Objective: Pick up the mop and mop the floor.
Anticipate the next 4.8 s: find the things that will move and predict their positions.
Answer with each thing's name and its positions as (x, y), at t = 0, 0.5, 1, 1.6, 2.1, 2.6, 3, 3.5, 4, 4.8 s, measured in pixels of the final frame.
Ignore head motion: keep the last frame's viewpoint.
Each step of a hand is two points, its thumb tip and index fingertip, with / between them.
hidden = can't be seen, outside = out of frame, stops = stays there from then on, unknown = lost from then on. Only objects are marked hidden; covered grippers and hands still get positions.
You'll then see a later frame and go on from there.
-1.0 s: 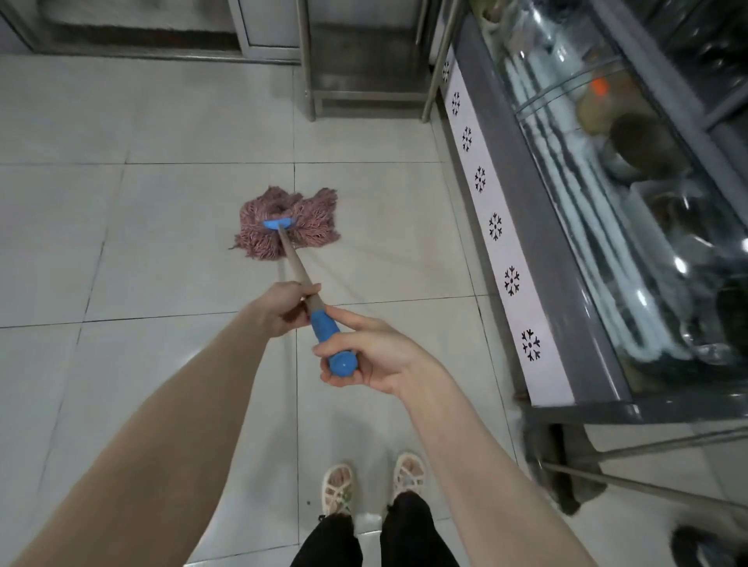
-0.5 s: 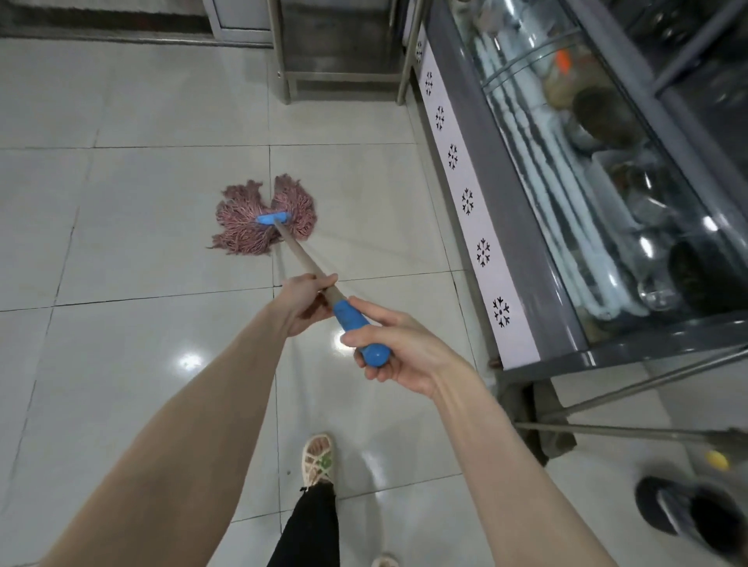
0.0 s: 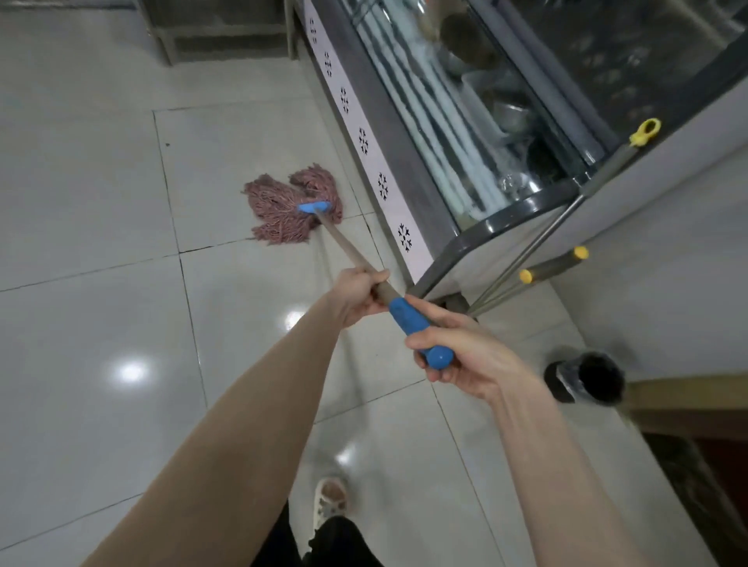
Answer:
string mop with wooden handle and blue grip: (347, 247) (392, 312) (227, 471) outside outside outside outside hidden outside outside
left hand: (391, 274)/(385, 278) (426, 342)/(421, 347) (283, 461)/(281, 464) outside outside outside outside outside outside outside
right hand: (399, 346)/(396, 297) (438, 458)/(435, 386) outside/(266, 546) outside outside outside unknown

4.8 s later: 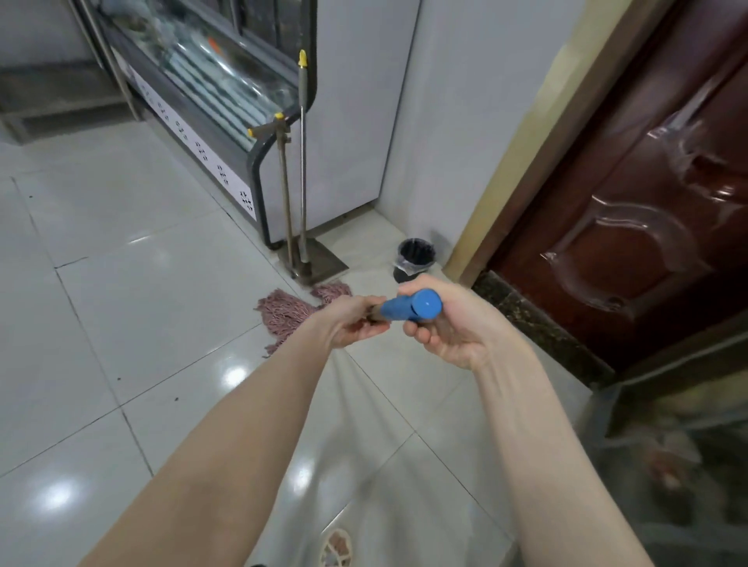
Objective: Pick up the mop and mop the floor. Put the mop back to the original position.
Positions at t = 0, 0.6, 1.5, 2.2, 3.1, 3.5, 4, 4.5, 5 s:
string mop with wooden handle and blue grip: (376, 312) (354, 217) (298, 144) (349, 127) (429, 37) (420, 5) outside outside (421, 15)
left hand: (388, 303)/(391, 308) (365, 201)/(363, 234) (317, 118)/(324, 119) (367, 116)/(371, 116) (445, 19)/(446, 24) outside outside outside (431, 8)/(433, 14)
right hand: (392, 287)/(394, 310) (389, 123)/(369, 154) (305, 34)/(304, 40) (370, 16)/(367, 27) outside outside outside outside outside

